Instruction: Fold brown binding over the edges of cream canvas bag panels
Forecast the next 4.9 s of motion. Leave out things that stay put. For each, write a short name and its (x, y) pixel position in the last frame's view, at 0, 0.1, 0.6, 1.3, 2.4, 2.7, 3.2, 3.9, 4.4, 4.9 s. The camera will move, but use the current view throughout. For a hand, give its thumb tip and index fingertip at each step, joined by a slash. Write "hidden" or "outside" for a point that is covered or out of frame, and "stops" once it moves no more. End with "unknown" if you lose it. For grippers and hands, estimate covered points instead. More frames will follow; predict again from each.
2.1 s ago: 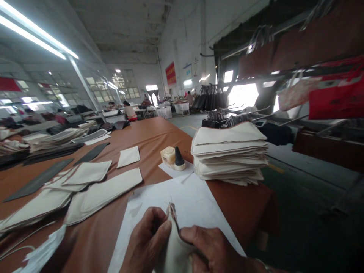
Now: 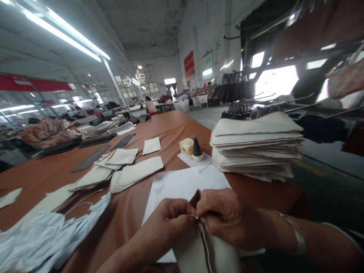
cream canvas pouch with brown binding: (204, 244) (204, 247) (213, 248) (212, 249) (168, 236) (180, 216) (195, 239) (203, 237) (210, 240) (212, 244)
left hand: (196, 224)/(195, 228) (193, 222)/(195, 226) (205, 226)/(196, 234) (203, 248)/(191, 237) (178, 217)/(167, 229) (160, 219)/(162, 221) (207, 229)/(198, 224) (208, 214)/(201, 221) (209, 216)/(205, 226) (209, 219)/(206, 227)
right hand: (206, 221)/(197, 223) (208, 226)/(196, 226) (207, 212)/(214, 228) (206, 229)/(215, 240) (176, 238)/(179, 216) (187, 199)/(191, 200) (200, 205)/(196, 206) (208, 206)/(210, 213) (208, 216)/(210, 216) (220, 223)/(223, 232)

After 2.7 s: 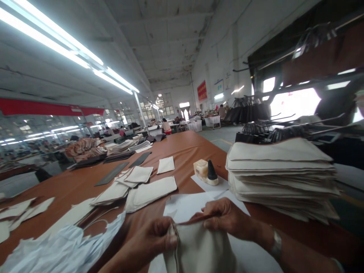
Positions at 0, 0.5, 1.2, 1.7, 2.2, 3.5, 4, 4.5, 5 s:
cream canvas pouch with brown binding: (199, 246) outside outside outside outside outside outside outside outside
left hand: (181, 246)/(181, 249) (229, 267)/(219, 260) (230, 249)/(222, 258) (231, 252)/(227, 265) (231, 256)/(227, 266) outside/(225, 269) (232, 260)/(221, 271) (234, 263)/outside (234, 260)/(229, 268)
right hand: (207, 228)/(210, 231) (220, 237)/(215, 237) (229, 239)/(232, 249) (230, 252)/(231, 252) (243, 261)/(248, 272) (236, 263)/outside (237, 260)/outside (237, 248)/(236, 259) (249, 265)/outside

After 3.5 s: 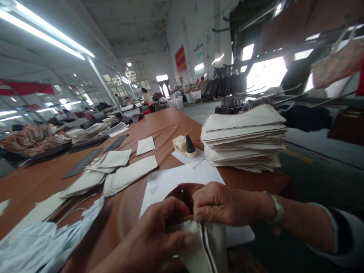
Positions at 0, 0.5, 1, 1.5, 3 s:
cream canvas pouch with brown binding: (202, 241) (199, 242) (195, 240) (193, 243) (203, 226)
left hand: (196, 232)/(190, 224) (194, 218)/(186, 227) (195, 220)/(192, 228) (196, 218)/(193, 223) (199, 201)/(197, 201)
right hand: (196, 221)/(208, 224) (196, 219)/(206, 225) (199, 208)/(199, 215) (207, 219)/(210, 230) (209, 240)/(206, 184)

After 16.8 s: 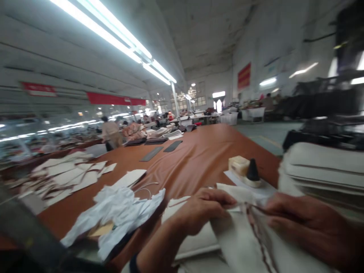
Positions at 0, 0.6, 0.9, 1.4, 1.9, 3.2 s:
cream canvas pouch with brown binding: (250, 241) outside outside outside outside outside
left hand: (238, 222)/(239, 212) (272, 256)/(263, 255) (282, 258)/(276, 267) (298, 263)/outside (296, 255)/(274, 266) (306, 269)/outside

